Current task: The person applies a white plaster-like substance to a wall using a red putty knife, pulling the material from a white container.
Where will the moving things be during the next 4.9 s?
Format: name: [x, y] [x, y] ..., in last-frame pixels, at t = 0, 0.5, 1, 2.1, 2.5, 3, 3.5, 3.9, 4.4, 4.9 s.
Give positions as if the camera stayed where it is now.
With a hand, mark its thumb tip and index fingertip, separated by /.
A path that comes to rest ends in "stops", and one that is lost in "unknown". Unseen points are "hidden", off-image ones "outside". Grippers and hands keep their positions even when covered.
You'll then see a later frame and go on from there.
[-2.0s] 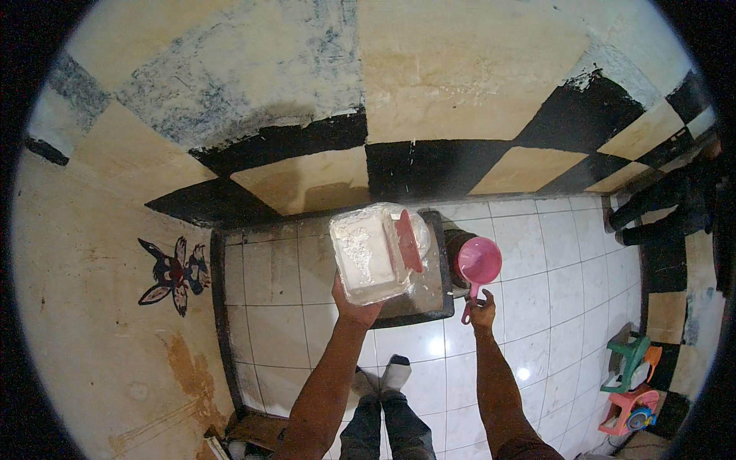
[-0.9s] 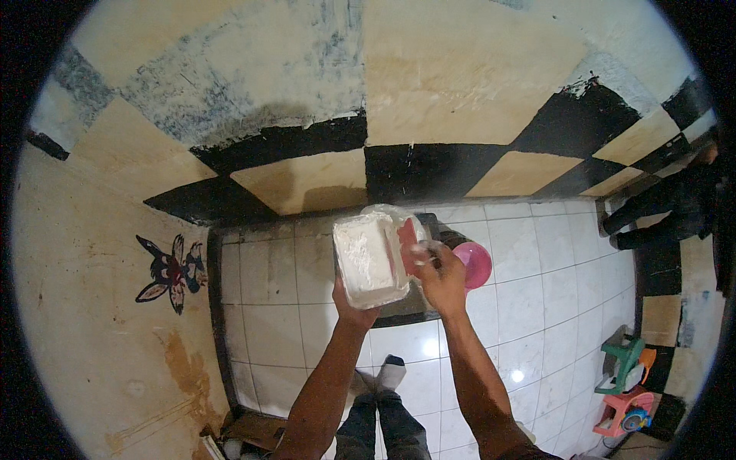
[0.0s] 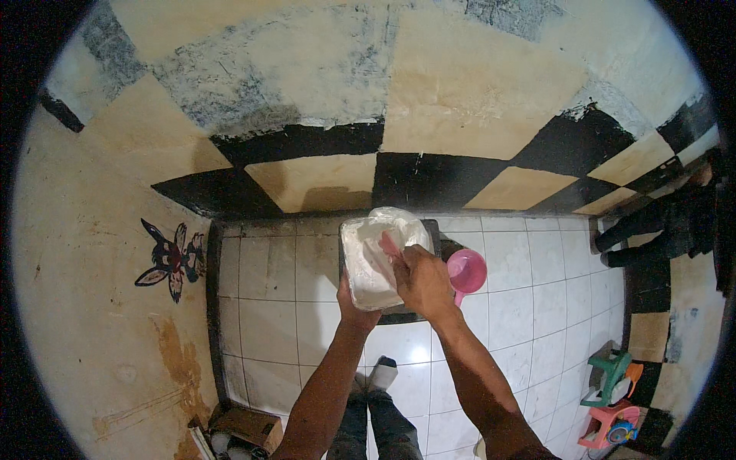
white rectangular plaster container: [373, 263] [375, 262] [371, 263] [378, 265] [374, 266] [373, 269] [367, 278] [336, 323] [192, 341] [84, 302]
red putty knife: [385, 250] [398, 243] [378, 256] [397, 247] [394, 249] [397, 254] [392, 261] [337, 316] [127, 341] [81, 278]
left hand: [346, 267]/[368, 252] [344, 267]/[366, 251] [343, 267]/[363, 249] [350, 272]/[370, 254] [349, 270]/[370, 253] [348, 273]/[368, 254] [336, 288]/[358, 270] [309, 331]/[330, 306] [163, 347]/[188, 315] [68, 314]/[94, 274]
right hand: [394, 265]/[401, 266] [405, 250]/[412, 259] [387, 267]/[396, 270] [400, 261]/[403, 259] [399, 265]/[394, 243] [400, 275]/[402, 264] [408, 266]/[415, 275] [350, 333]/[359, 331] [131, 363]/[152, 362] [77, 286]/[95, 282]

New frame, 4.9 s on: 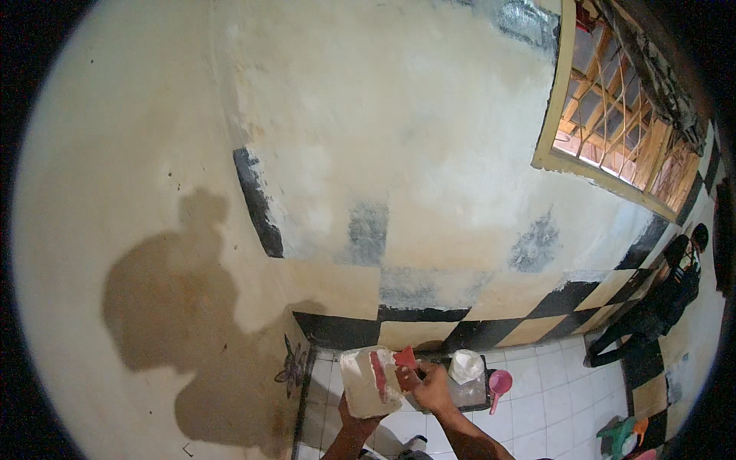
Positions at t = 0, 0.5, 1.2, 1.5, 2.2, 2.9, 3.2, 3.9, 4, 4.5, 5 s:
white rectangular plaster container: [369, 382] [355, 356] [314, 327] [296, 320] [293, 320] [291, 321] [287, 315] [288, 321] [289, 319] [283, 323] [294, 327]
red putty knife: [392, 369] [389, 339] [373, 277] [373, 224] [371, 265] [373, 237] [361, 259] [370, 236] [369, 258] [372, 283] [379, 207]
left hand: [357, 387]/[369, 369] [365, 371]/[360, 348] [291, 335]/[312, 325] [273, 324]/[294, 315] [281, 331]/[294, 318] [279, 327]/[294, 318] [265, 325]/[288, 312] [270, 331]/[283, 320] [266, 328]/[286, 315] [264, 330]/[283, 317] [275, 335]/[295, 325]
right hand: [404, 371]/[404, 371] [401, 346]/[398, 341] [375, 279]/[372, 277] [373, 223]/[372, 221] [368, 267]/[368, 261] [362, 250]/[366, 247] [352, 273]/[351, 265] [360, 256]/[359, 245] [359, 277]/[358, 267] [368, 284]/[371, 287] [373, 204]/[379, 202]

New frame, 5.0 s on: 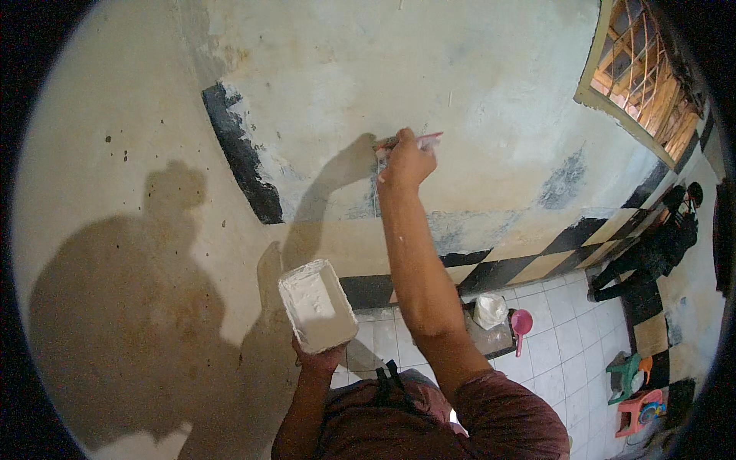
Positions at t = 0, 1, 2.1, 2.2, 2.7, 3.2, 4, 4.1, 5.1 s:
white rectangular plaster container: [317, 306] [320, 306] [318, 304] [320, 303] [323, 305] [331, 304] [332, 310] [334, 311] [336, 299]
red putty knife: [414, 141] [399, 237] [421, 156] [422, 156] [393, 231] [404, 198] [408, 200] [415, 200] [392, 231]
left hand: [297, 322]/[317, 302] [318, 320]/[324, 296] [296, 317]/[318, 296] [297, 316]/[319, 295] [300, 317]/[322, 298] [309, 316]/[332, 301] [310, 321]/[327, 302] [309, 322]/[327, 303] [315, 312]/[332, 294]
right hand: [406, 138]/[412, 136] [395, 237]/[399, 238] [416, 162]/[418, 165] [411, 170]/[413, 174] [393, 251]/[389, 244] [398, 221]/[396, 214] [400, 205]/[402, 205] [400, 208]/[403, 206] [395, 249]/[386, 245]

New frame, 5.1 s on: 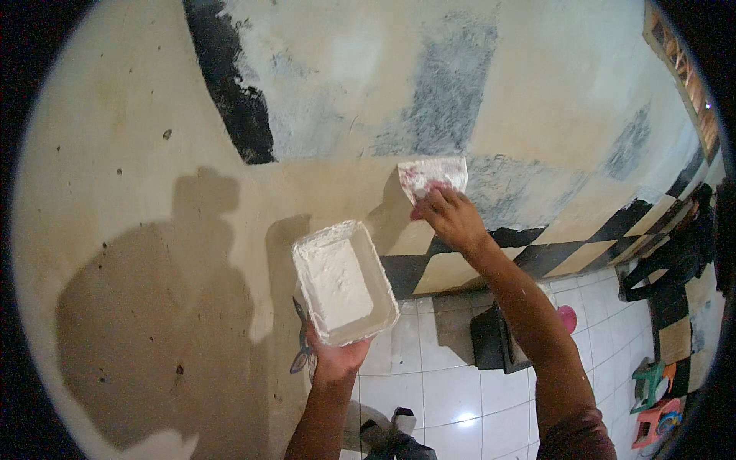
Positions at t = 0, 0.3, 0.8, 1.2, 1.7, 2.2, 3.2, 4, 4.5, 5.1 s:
white rectangular plaster container: [345, 283] [349, 291] [367, 310] [370, 314] [379, 308] [379, 310] [388, 317] stops
red putty knife: [431, 183] [437, 236] [390, 306] [400, 303] [384, 304] [398, 300] [408, 297] [415, 306] [400, 314] [394, 300]
left hand: [311, 301]/[339, 275] [316, 309]/[345, 278] [340, 322]/[364, 299] [341, 324]/[365, 300] [349, 320]/[373, 297] [349, 322]/[372, 301] [357, 329]/[381, 309] [354, 328]/[378, 309] [355, 326]/[376, 307] [351, 323]/[374, 304]
right hand: [435, 210]/[423, 203] [445, 256]/[449, 242] [399, 305]/[401, 296] [407, 300]/[409, 293] [397, 283]/[402, 293] [411, 300]/[416, 295] [418, 299]/[425, 295] [426, 309]/[432, 306] [416, 314]/[416, 312] [406, 312]/[396, 282]

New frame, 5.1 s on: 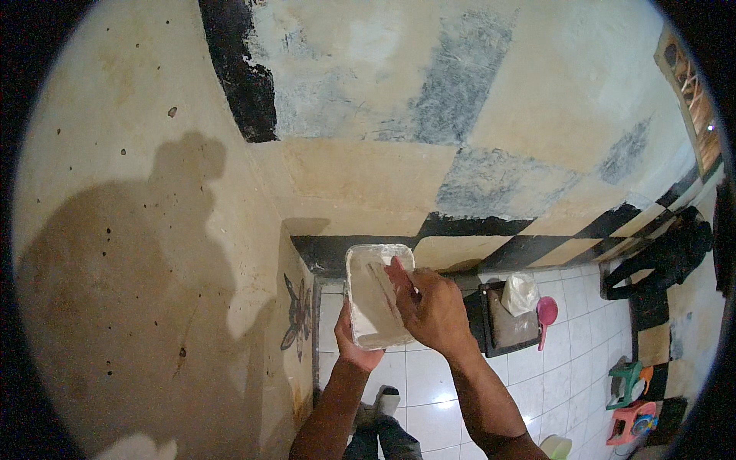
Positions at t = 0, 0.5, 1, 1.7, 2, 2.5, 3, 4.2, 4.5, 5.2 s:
red putty knife: [391, 284] [405, 278] [390, 282] [392, 293] [397, 290] [386, 289] [389, 286] [417, 282] [433, 267] [413, 279]
right hand: [403, 296]/[394, 267] [413, 283]/[417, 276] [401, 298]/[392, 279] [402, 292]/[406, 289] [409, 290]/[415, 289] [394, 296]/[404, 294] [397, 288]/[403, 284] [440, 279]/[430, 275] [456, 273]/[450, 261] [428, 294]/[428, 280]

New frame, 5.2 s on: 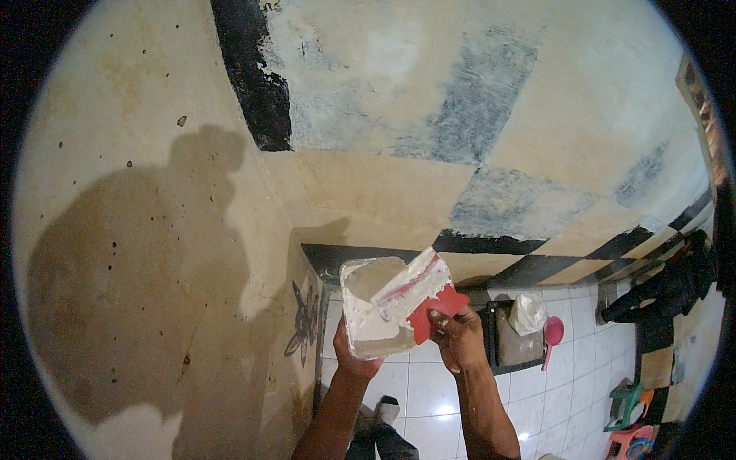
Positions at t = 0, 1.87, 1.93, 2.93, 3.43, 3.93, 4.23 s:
white rectangular plaster container: [378, 308] [337, 323] [342, 322] [341, 330] [348, 328] stops
red putty knife: [420, 296] [371, 158] [377, 137] [401, 130] [440, 185] [504, 24] [461, 155]
left hand: [345, 315]/[366, 293] [306, 331]/[328, 311] [308, 329]/[329, 309] [306, 335]/[330, 315] [309, 337]/[333, 322] [316, 334]/[341, 313] [319, 335]/[344, 317]
right hand: [433, 312]/[435, 298] [385, 204]/[372, 182] [387, 179]/[376, 161] [421, 171]/[402, 146] [439, 215]/[432, 194] [508, 78]/[493, 56] [465, 186]/[451, 162]

